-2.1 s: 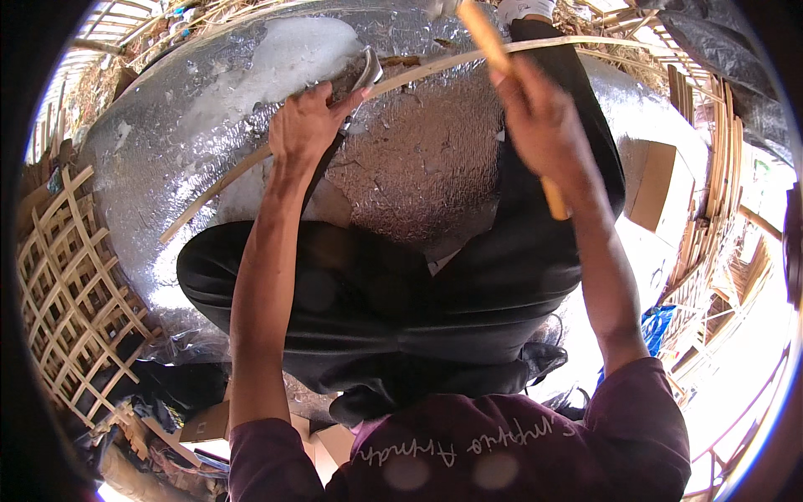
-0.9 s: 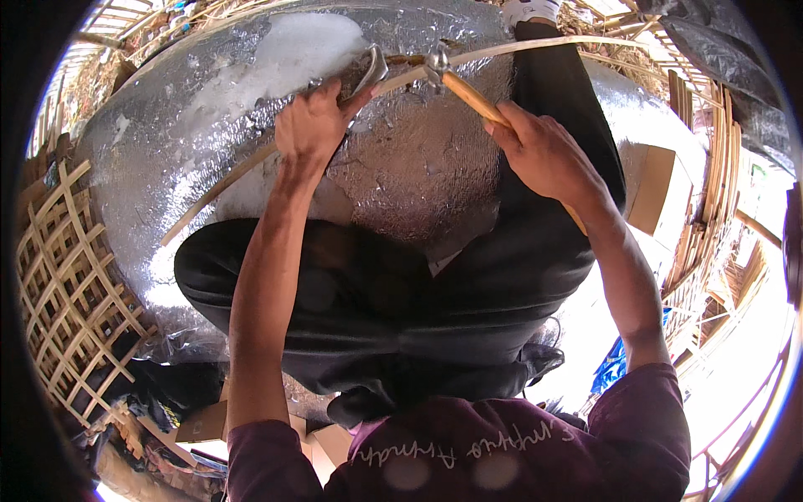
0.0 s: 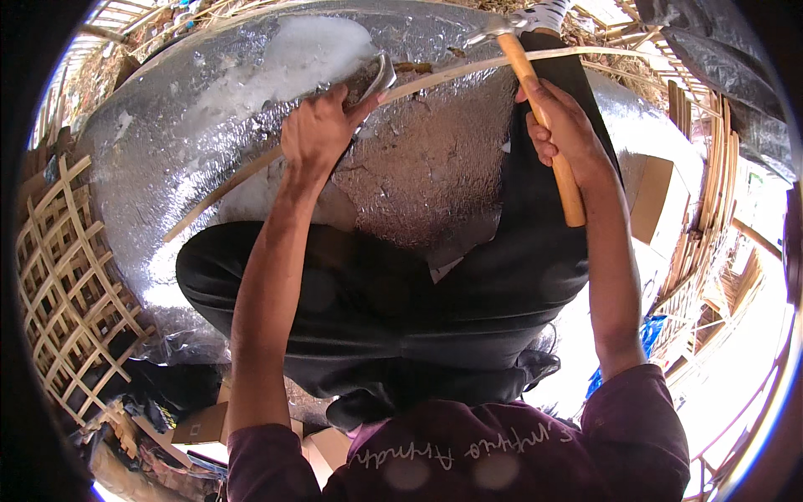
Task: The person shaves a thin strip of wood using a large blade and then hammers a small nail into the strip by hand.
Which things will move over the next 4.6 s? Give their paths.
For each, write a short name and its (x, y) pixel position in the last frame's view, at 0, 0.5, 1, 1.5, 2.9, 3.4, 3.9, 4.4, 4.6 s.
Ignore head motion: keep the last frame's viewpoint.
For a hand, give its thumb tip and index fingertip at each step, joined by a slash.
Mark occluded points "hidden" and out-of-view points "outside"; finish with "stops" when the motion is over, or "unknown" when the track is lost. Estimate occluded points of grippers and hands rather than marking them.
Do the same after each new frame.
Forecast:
wooden-handled hammer: (543, 115) (499, 150) (479, 154) (482, 157) (486, 135) (493, 125) (519, 132) (478, 159) (518, 138)
long thin bamboo strip: (408, 88) (416, 81) (419, 81) (423, 79) (415, 90) stops
left hand: (379, 101)/(338, 102) (379, 96)/(340, 107) (377, 98)/(339, 116) (376, 96)/(350, 106) (378, 98)/(351, 110) (373, 99)/(348, 116) stops
right hand: (531, 81)/(521, 102) (502, 119)/(476, 140) (496, 119)/(474, 144) (493, 122)/(470, 146) (476, 129)/(486, 133) (480, 123)/(492, 132) (509, 117)/(502, 136) (478, 129)/(480, 147) (508, 115)/(497, 138)

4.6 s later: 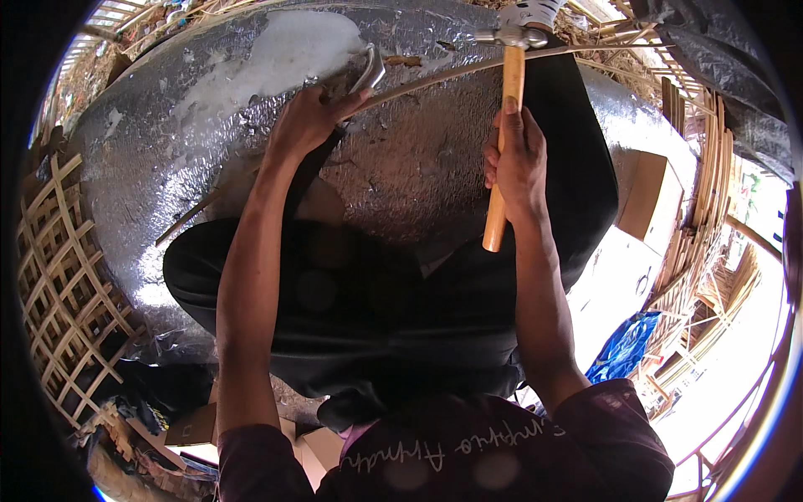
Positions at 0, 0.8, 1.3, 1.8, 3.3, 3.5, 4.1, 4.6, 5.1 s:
wooden-handled hammer: (509, 132) (516, 129) (472, 141) (491, 125) (500, 140) (540, 106) (530, 107) (483, 147) (448, 138)
long thin bamboo strip: (401, 89) (403, 89) (407, 91) (400, 91) (400, 95) (396, 92) (401, 93) (398, 69) (391, 73)
left hand: (366, 97)/(333, 114) (368, 97)/(335, 114) (357, 98)/(344, 106) (366, 95)/(345, 102) (351, 101)/(358, 95) (338, 106)/(363, 93) (357, 100)/(347, 96) (346, 84)/(311, 95) (320, 98)/(290, 115)
right hand: (498, 109)/(487, 132) (502, 105)/(498, 128) (469, 122)/(479, 133) (475, 111)/(491, 116) (487, 119)/(497, 126) (514, 87)/(529, 100) (517, 103)/(518, 107) (487, 115)/(475, 137) (447, 119)/(433, 125)

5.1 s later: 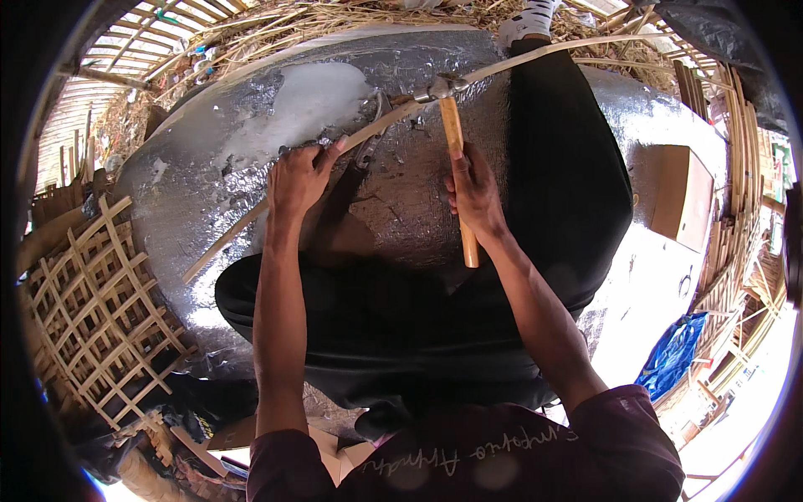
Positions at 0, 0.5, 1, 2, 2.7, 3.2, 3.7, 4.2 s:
wooden-handled hammer: (459, 166) (443, 167) (447, 169) (471, 140) (471, 148) (477, 154) (481, 167) (470, 171)
long thin bamboo strip: (401, 112) (404, 114) (394, 109) (390, 107) (394, 106) (388, 112) (386, 117) (399, 105)
left hand: (342, 143)/(318, 159) (350, 145)/(336, 155) (346, 137)/(330, 140) (347, 133)/(337, 145) (350, 125)/(339, 138) (355, 129)/(342, 143) (355, 128)/(340, 150) (349, 163)/(316, 185)
right hand: (454, 149)/(446, 155) (441, 149)/(434, 151) (444, 149)/(434, 157) (458, 144)/(464, 134) (462, 145)/(466, 140) (466, 139)/(470, 132) (464, 156)/(469, 153) (460, 166)/(466, 158)

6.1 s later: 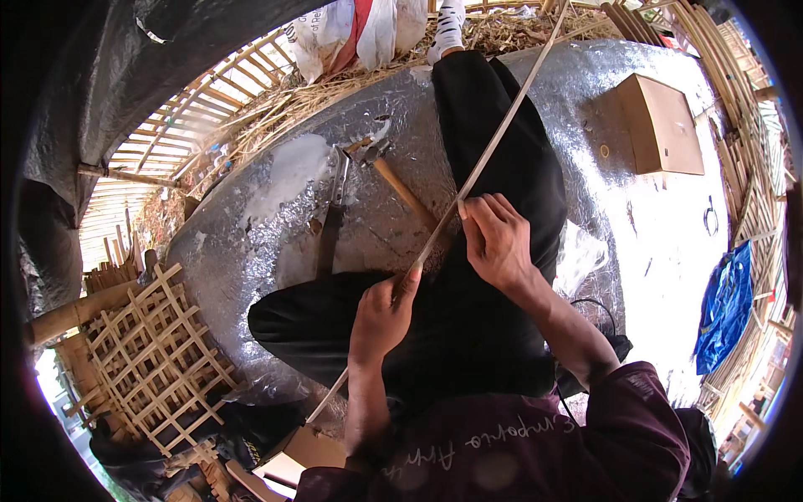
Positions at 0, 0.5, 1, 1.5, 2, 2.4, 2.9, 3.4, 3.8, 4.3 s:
long thin bamboo strip: (459, 198) (461, 211) (464, 214) (467, 212) (466, 214) (467, 221) (471, 223) (480, 220) stops
left hand: (421, 273)/(413, 284) (426, 278)/(421, 293) (429, 279)/(425, 291) (430, 273)/(430, 286) (428, 283)/(428, 297) (433, 284)/(433, 299) (436, 295)/(436, 304) (439, 296)/(438, 296) (445, 293)/(443, 300) (450, 293)/(447, 305)
right hand: (471, 213)/(471, 208) (478, 215)/(475, 209) (483, 208)/(480, 205) (481, 212)/(480, 211) (478, 216)/(477, 217) (480, 224)/(479, 223) (486, 226)/(485, 226) (493, 218)/(489, 217) (494, 222)/(491, 220) (493, 221)/(495, 222)

